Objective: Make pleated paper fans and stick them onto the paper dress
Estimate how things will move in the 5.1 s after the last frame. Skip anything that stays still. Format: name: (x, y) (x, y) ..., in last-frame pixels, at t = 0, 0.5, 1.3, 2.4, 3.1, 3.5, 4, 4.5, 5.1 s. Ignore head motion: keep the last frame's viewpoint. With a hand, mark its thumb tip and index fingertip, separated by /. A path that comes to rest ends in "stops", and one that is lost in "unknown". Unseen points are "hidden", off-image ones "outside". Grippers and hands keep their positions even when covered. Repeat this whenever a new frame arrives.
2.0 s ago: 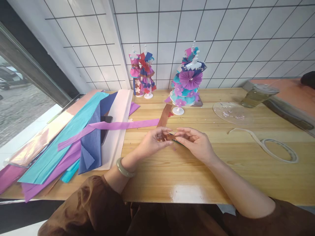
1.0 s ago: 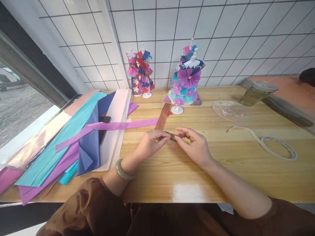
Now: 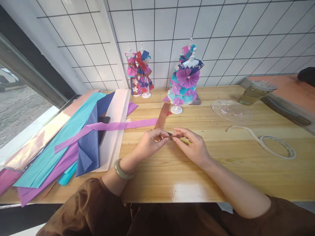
right hand: (176, 139)/(174, 130) (176, 139)/(173, 131) (175, 139)/(173, 130) (175, 138)/(173, 130) (174, 141)/(171, 131) (170, 148)/(166, 137) (170, 147)/(165, 141) (173, 143)/(167, 141) (174, 141)/(169, 138)

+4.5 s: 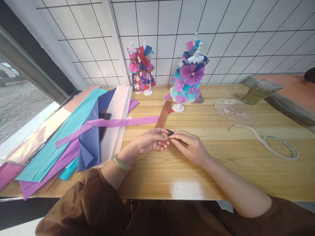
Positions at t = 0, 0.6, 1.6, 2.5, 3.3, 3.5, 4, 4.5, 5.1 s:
left hand: (169, 138)/(170, 134) (171, 136)/(170, 134) (171, 135)/(171, 137) (172, 138)/(171, 138) (172, 140)/(170, 139) (172, 140)/(171, 139) (172, 140)/(171, 140) (171, 140)/(166, 134) (170, 140)/(166, 133)

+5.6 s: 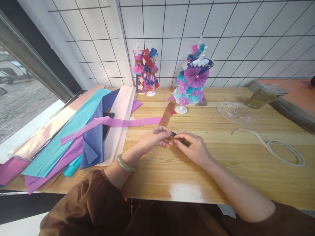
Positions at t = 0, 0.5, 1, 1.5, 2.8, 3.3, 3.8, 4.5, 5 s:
small pleated brown paper piece: (172, 137) (172, 139) (171, 139) (172, 139) (164, 131) (165, 130) (165, 129) (156, 123) (159, 125)
brown paper strip: (167, 115) (173, 122) (189, 126) stops
yellow-green thread snips: (181, 140) (181, 140) (181, 140) (181, 140) (181, 140) (181, 140) (181, 140) (181, 140) (175, 132)
white double-sided tape roll: (285, 153) (285, 153) (285, 153) (285, 153) (285, 153) (285, 153) (247, 138) (233, 143) (239, 143)
left hand: (172, 134)/(171, 134) (174, 142)/(171, 138) (172, 141)/(169, 135) (174, 138)/(171, 136) (166, 136)/(168, 130) (166, 135)/(169, 131) (167, 129)/(164, 126) (158, 125)/(157, 122) (161, 123)/(158, 121)
right hand: (177, 140)/(174, 140) (176, 142)/(172, 142) (175, 142)/(171, 141) (176, 142)/(172, 141) (207, 131)/(199, 125) (245, 132)/(241, 133) (203, 132)/(200, 133) (188, 148)/(188, 152) (179, 137)/(178, 140)

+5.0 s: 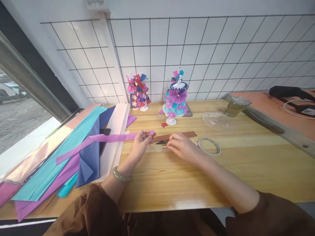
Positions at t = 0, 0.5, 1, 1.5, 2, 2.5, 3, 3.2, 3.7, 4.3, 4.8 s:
small pleated brown paper piece: (151, 137) (161, 142) (158, 138) (161, 142) (160, 144) (160, 144) (163, 146) (164, 147) (163, 146) (161, 145) (161, 144)
white double-sided tape roll: (209, 146) (194, 149) (190, 150) (190, 150) (189, 150) (189, 150) (181, 149) stops
left hand: (153, 135)/(150, 133) (161, 142)/(159, 138) (156, 139)/(155, 133) (160, 144)/(160, 136) (160, 144)/(159, 135) (160, 144)/(159, 135) (162, 145)/(160, 134) (164, 147)/(162, 136) (162, 145)/(160, 134) (161, 143)/(157, 135) (161, 144)/(159, 140)
right hand: (169, 147)/(169, 150) (164, 152)/(160, 155) (168, 151)/(165, 150) (174, 144)/(170, 141) (170, 146)/(168, 146) (169, 149)/(166, 151) (166, 150)/(164, 155) (166, 151)/(165, 157) (168, 150)/(168, 156) (168, 146)/(167, 151) (166, 148)/(166, 155)

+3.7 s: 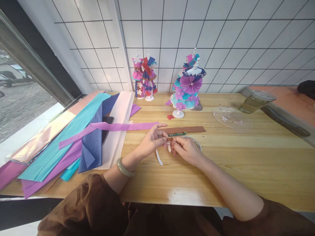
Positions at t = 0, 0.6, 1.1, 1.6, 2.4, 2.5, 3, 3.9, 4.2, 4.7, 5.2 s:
white double-sided tape roll: (191, 145) (191, 144) (191, 145) (191, 145) (191, 145) (192, 145) (191, 145) (193, 146) (173, 146) (172, 146) (178, 149)
left hand: (168, 139)/(167, 127) (166, 136)/(163, 127) (166, 137)/(164, 133) (169, 143)/(172, 144) (172, 143)/(171, 145) (172, 143)/(171, 145) (172, 141)/(170, 139) (169, 136)/(170, 140) (170, 136)/(171, 136) (167, 134)/(168, 132) (167, 136)/(167, 134)

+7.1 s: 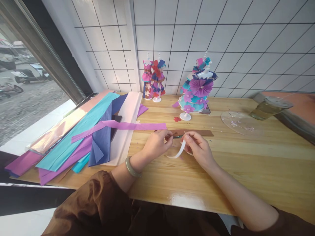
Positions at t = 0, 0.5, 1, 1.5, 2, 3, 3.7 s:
small pleated brown paper piece: (185, 135) (178, 138) (178, 138) stops
left hand: (172, 138)/(173, 137) (174, 140)/(174, 139) (174, 140)/(174, 141) (175, 141)/(176, 140) (174, 140)/(175, 140) (179, 137)/(178, 139) (176, 138)/(177, 139)
right hand: (186, 137)/(184, 138) (179, 140)/(178, 144) (179, 139)/(179, 145) (181, 138)/(181, 146) (180, 139)/(179, 145) (180, 138)/(179, 144) (180, 139)/(181, 147)

